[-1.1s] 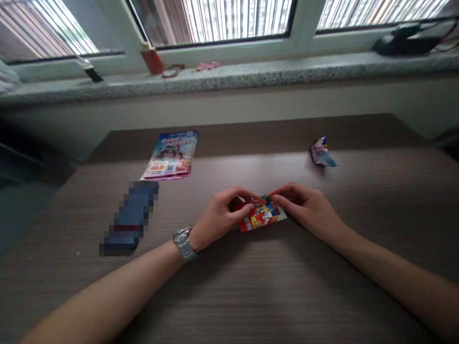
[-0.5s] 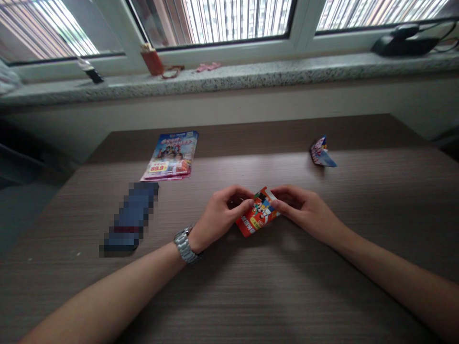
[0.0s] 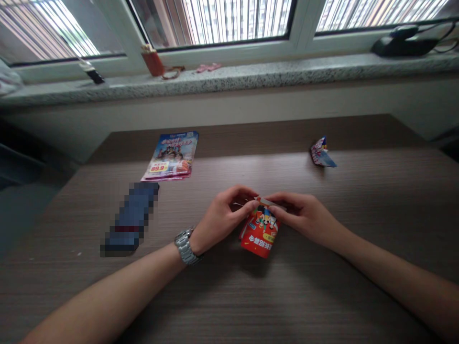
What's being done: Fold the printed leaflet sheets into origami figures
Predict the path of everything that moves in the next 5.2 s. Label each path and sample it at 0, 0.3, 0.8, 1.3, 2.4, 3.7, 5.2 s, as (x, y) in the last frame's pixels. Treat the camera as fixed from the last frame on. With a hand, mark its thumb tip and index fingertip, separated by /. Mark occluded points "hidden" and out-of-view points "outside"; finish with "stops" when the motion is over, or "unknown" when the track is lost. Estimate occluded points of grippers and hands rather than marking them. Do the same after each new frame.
red printed folded leaflet: (260, 228) (258, 228) (257, 224) (259, 221) (256, 215) (255, 207) (256, 204)
left hand: (260, 205)/(260, 200) (256, 204)/(255, 199) (253, 200)/(252, 197) (253, 199)/(250, 195) (249, 195)/(247, 191) (244, 190)/(241, 186) (240, 187)/(237, 185)
right hand: (270, 211)/(261, 206) (271, 207)/(264, 199) (274, 203)/(274, 201) (275, 200)/(266, 202) (273, 193)/(265, 201) (265, 204)/(255, 207) (265, 212)/(260, 215)

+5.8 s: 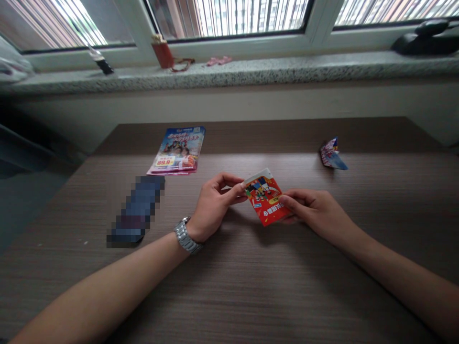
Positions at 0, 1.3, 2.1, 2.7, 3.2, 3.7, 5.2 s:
red printed folded leaflet: (266, 198) (263, 195) (265, 190) (264, 213) (262, 220) (263, 225) (264, 220)
left hand: (247, 186)/(243, 184) (244, 184)/(239, 183) (246, 185)/(241, 180) (259, 195)/(260, 192) (265, 207)/(263, 212) (269, 212)/(266, 216) (268, 208)/(266, 211)
right hand: (278, 199)/(271, 203) (278, 199)/(271, 203) (285, 191)/(278, 196) (281, 203)/(275, 209) (278, 210)/(274, 217) (273, 213)/(271, 219) (274, 210)/(270, 218)

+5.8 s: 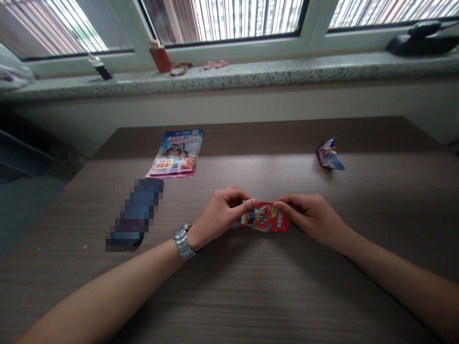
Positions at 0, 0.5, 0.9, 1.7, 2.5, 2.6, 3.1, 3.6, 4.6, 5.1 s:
red printed folded leaflet: (265, 217) (267, 214) (266, 214) (261, 206) (261, 205) (261, 205) (260, 205) (260, 205) (260, 208) (262, 212)
left hand: (259, 202)/(256, 207) (253, 199)/(256, 207) (253, 199)/(255, 200) (260, 219)/(263, 197) (264, 224)/(269, 199) (265, 224)/(270, 200) (265, 224)/(267, 200) (264, 224)/(265, 200) (263, 227)/(268, 202) (251, 199)/(252, 192)
right hand: (277, 207)/(273, 213) (280, 202)/(275, 210) (277, 204)/(271, 207) (279, 206)/(268, 203) (273, 201)/(272, 202) (273, 200)/(272, 202) (274, 200)/(273, 202) (272, 207)/(275, 207) (271, 207)/(268, 189) (274, 210)/(273, 193)

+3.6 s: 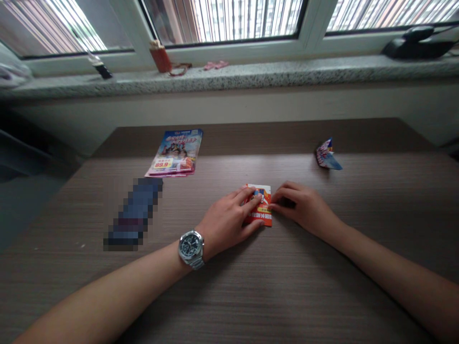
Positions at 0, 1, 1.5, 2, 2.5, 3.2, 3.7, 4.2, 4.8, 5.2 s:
red printed folded leaflet: (259, 204) (259, 207) (261, 210) (264, 216) (265, 218) (268, 221) (268, 227) (262, 223) (263, 222) (263, 218)
left hand: (263, 223)/(264, 200) (262, 226)/(267, 201) (250, 198)/(251, 191) (256, 200)/(256, 196) (255, 196)/(254, 199) (254, 197)/(254, 199) (259, 205)/(258, 207) (258, 201)/(256, 203) (258, 199)/(255, 202) (256, 196)/(253, 200)
right hand: (271, 206)/(274, 207) (270, 206)/(267, 189) (272, 209)/(271, 192) (273, 199)/(273, 205) (273, 200)/(274, 206) (276, 197)/(275, 205) (271, 206)/(269, 213) (272, 201)/(269, 213) (270, 205)/(269, 217) (270, 206)/(265, 215)

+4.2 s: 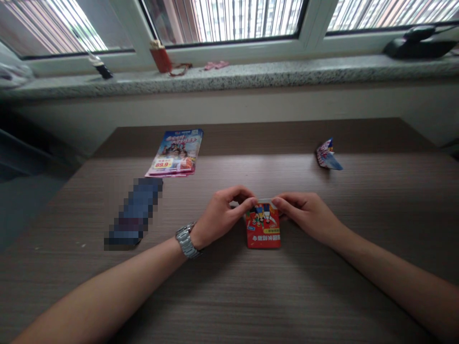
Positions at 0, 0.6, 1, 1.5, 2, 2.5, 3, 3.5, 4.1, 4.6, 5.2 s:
red printed folded leaflet: (263, 224) (264, 222) (263, 219) (263, 213) (264, 218) (256, 215) (257, 218) (257, 218) (263, 206) (267, 206) (260, 209)
left hand: (258, 202)/(256, 204) (258, 199)/(255, 202) (256, 196)/(253, 201) (252, 192)/(248, 196) (252, 196)/(252, 197) (250, 190)/(248, 196) (251, 193)/(249, 201) (252, 193)/(249, 200) (248, 194)/(252, 183) (263, 222)/(269, 198) (261, 225)/(271, 204)
right hand: (272, 202)/(269, 214) (270, 206)/(269, 217) (270, 207)/(266, 216) (269, 208)/(265, 215) (267, 212)/(266, 221) (268, 211)/(266, 223) (268, 213)/(269, 225) (269, 214)/(270, 225) (276, 200)/(273, 201) stops

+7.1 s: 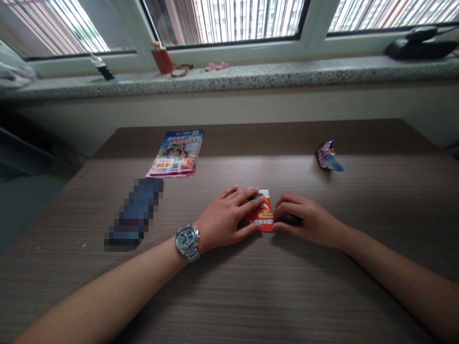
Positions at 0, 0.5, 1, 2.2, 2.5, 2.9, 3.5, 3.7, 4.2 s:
red printed folded leaflet: (259, 210) (261, 206) (262, 198) (260, 199) (259, 198) (259, 194) (255, 189) stops
left hand: (261, 228)/(267, 201) (256, 216)/(262, 195) (255, 216)/(265, 196) (258, 216)/(261, 208) (256, 210)/(260, 201) (243, 202)/(254, 197) (249, 207)/(257, 197) (252, 209)/(256, 196) (252, 208)/(258, 201)
right hand: (275, 226)/(275, 223) (274, 220)/(264, 208) (279, 208)/(268, 200) (279, 209)/(269, 202) (279, 217)/(272, 214) (276, 220)/(266, 218) (275, 217)/(268, 208) (276, 218)/(267, 206) (280, 211)/(270, 207)

